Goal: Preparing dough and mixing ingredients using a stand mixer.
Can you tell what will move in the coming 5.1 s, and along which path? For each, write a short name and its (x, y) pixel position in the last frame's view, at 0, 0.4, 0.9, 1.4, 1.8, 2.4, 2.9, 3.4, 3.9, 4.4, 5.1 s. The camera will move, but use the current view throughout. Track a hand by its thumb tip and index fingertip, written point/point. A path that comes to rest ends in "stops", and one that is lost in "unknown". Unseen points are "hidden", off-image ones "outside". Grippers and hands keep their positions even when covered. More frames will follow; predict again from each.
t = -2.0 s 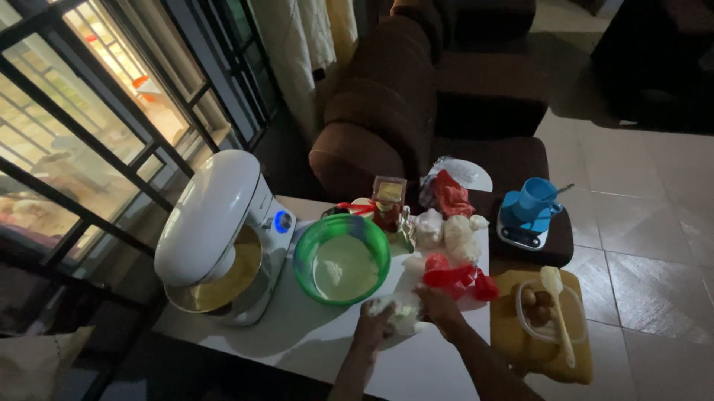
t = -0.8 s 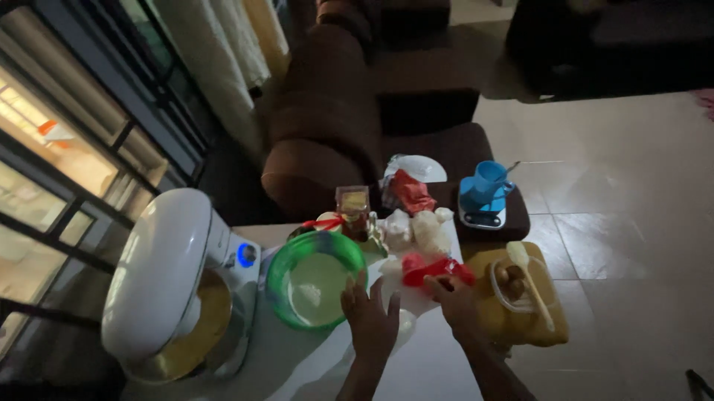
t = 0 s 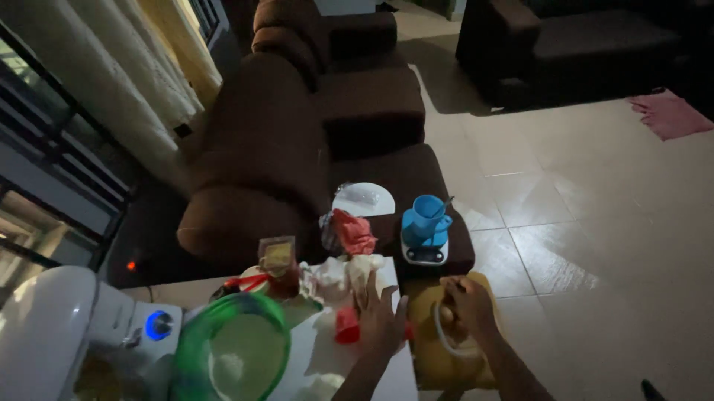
blue plastic mug with spoon: (427, 218) (427, 218) (414, 208) (405, 210) (400, 198) (382, 244) (394, 304) (397, 328) (385, 323) stops
set of red measuring cups: (355, 326) (355, 326) (355, 326) (355, 326) (355, 326) (355, 326) (355, 326) (355, 326) (355, 326) (381, 258) (383, 236)
left hand: (406, 300)/(395, 287) (407, 245)/(393, 230) (397, 231)/(383, 217) (399, 237)/(387, 217) (399, 233)/(370, 209) (396, 266)/(348, 236) (412, 324)/(362, 297) (414, 347)/(366, 323) (381, 296)/(351, 285) (362, 262)/(336, 253) (389, 265)/(346, 239)
right hand: (445, 283)/(445, 284) (431, 221)/(436, 216) (425, 221)/(432, 214) (416, 224)/(418, 223) (417, 212)/(420, 215) (402, 248)/(399, 250) (410, 301)/(403, 296) (410, 323)/(403, 318) (411, 260)/(410, 256) (391, 259)/(393, 241) (390, 223)/(382, 223)

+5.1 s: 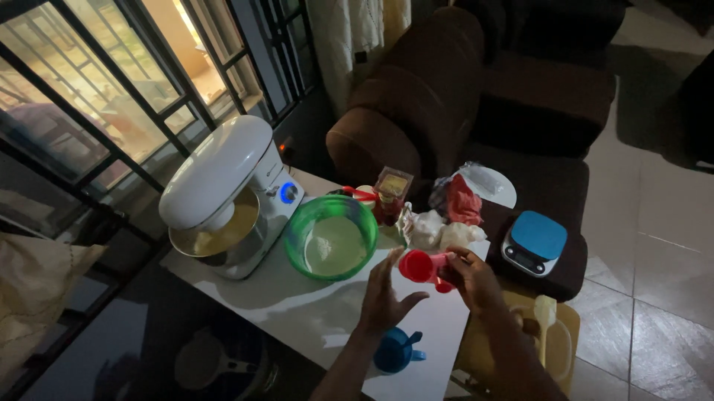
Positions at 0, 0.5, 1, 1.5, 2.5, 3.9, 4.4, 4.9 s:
set of red measuring cups: (428, 270) (424, 280) (431, 273) (438, 271) (419, 284) (392, 296) (393, 304) (394, 311)
left hand: (426, 297)/(393, 253) (409, 287)/(391, 252) (409, 288)/(386, 251) (411, 290)/(381, 255) (404, 285)/(366, 247) (403, 267)/(361, 237) (404, 269)/(362, 239) (410, 274)/(360, 241)
right hand: (453, 254)/(446, 249) (440, 263)/(429, 252) (446, 257)/(435, 260) (448, 254)/(435, 260) (438, 262)/(435, 263) (442, 253)/(432, 241) (448, 245)/(436, 246) (450, 237)/(437, 242)

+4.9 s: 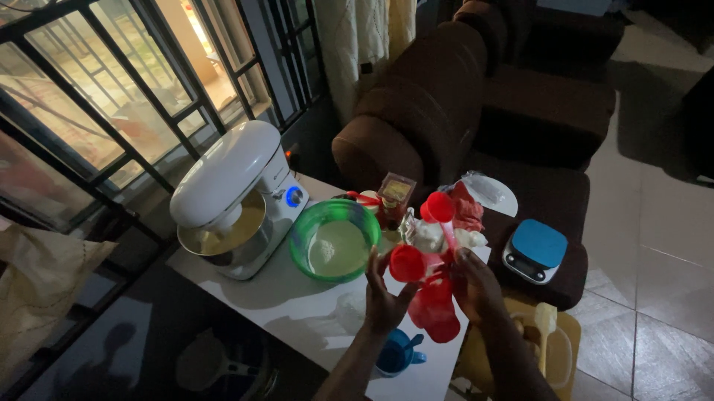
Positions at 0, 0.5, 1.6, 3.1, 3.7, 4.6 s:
clear plastic bag of pale powder: (351, 311) (351, 311) (362, 307) (381, 298) (380, 292) (393, 294)
set of red measuring cups: (431, 274) (439, 268) (440, 273) (448, 286) (440, 280) (459, 299)
left hand: (421, 285)/(373, 249) (427, 294)/(380, 258) (354, 309)/(331, 300) (362, 282)/(365, 280) (362, 282)/(366, 281) (366, 302)/(371, 310)
right hand: (462, 251)/(449, 255) (470, 241)/(462, 239) (457, 241)/(447, 247) (395, 286)/(403, 288) (400, 293)/(404, 295) (410, 293)/(416, 298)

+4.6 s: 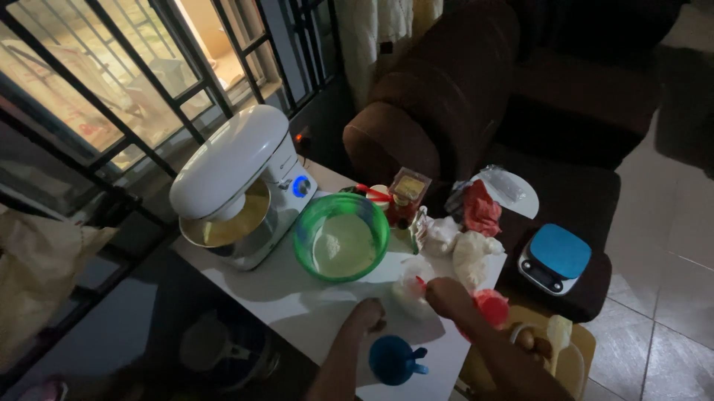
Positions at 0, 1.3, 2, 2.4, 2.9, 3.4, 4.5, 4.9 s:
clear plastic bag of pale powder: (411, 292) (396, 304) (395, 306) (395, 306) (393, 304) (397, 301) stops
set of red measuring cups: (480, 304) (453, 331) (451, 331) (452, 333) (451, 335) (453, 334) (459, 327) (454, 334)
left hand: (383, 297)/(387, 306) (394, 292)/(397, 286) (380, 304)/(381, 294) (380, 285)/(380, 285) stops

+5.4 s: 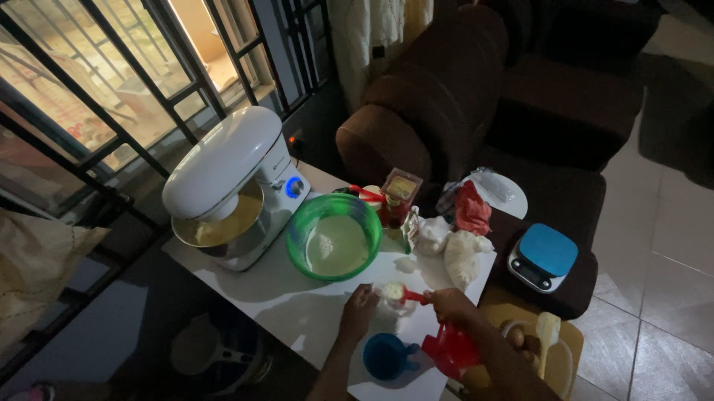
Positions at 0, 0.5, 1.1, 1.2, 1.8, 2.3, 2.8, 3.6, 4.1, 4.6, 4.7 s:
clear plastic bag of pale powder: (392, 304) (391, 302) (396, 301) (397, 304) (395, 302) (395, 304) (392, 307) (415, 281) stops
blue plastic mug with spoon: (386, 356) (386, 356) (386, 356) (386, 356) (386, 356) (386, 356) (386, 356) (406, 341) (420, 331) (421, 326) (420, 325)
set of red measuring cups: (447, 340) (450, 339) (448, 337) (451, 338) (456, 327) (448, 343) (453, 344) (492, 380) (472, 395) (504, 369) (506, 367)
left hand: (378, 293)/(378, 290) (377, 289)/(375, 289) (383, 291)/(381, 291) (383, 291)/(380, 293) (381, 292)/(380, 292) (380, 297)/(380, 297) (374, 290)/(373, 290) (401, 357)/(374, 306) (429, 355)/(398, 300) (433, 350)/(393, 295) (433, 349)/(397, 296)
right hand: (426, 292)/(422, 306) (429, 297)/(423, 306) (433, 306)/(425, 302) (431, 301)/(424, 301) (431, 291)/(427, 293) (431, 295)/(426, 306) (435, 294)/(432, 308) (493, 323)/(489, 342) (469, 341)/(464, 350) (453, 356)/(450, 342) (456, 359)/(449, 339)

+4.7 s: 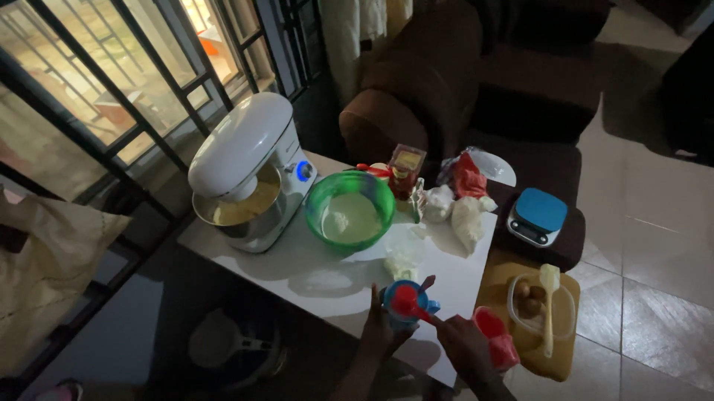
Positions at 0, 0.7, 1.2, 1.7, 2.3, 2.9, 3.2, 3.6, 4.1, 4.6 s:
clear plastic bag of pale powder: (403, 262) (403, 262) (403, 262) (403, 262) (372, 229) (324, 207) (322, 235) (324, 259) (320, 269) (344, 262)
blue plastic mug with spoon: (403, 306) (390, 301) (388, 310) stops
set of red measuring cups: (485, 334) (477, 345) (442, 324) (435, 250) (409, 241) (386, 252) (406, 282) stops
left hand: (418, 329)/(379, 284) (407, 322)/(388, 292) (402, 333)/(358, 292) (368, 323)/(346, 289) (373, 265)/(372, 256) (338, 239)/(330, 226) (338, 240)/(334, 229) (363, 249)/(357, 234) (347, 257)/(347, 253) (366, 265)/(362, 261)
right hand: (440, 334)/(432, 317) (439, 327)/(431, 317) (454, 283)/(445, 282) (447, 220)/(439, 222) (413, 224)/(410, 229) (391, 233)/(387, 237) (384, 221)/(380, 221) (364, 224)/(360, 217) (366, 219)/(363, 213) (353, 264)/(352, 249)

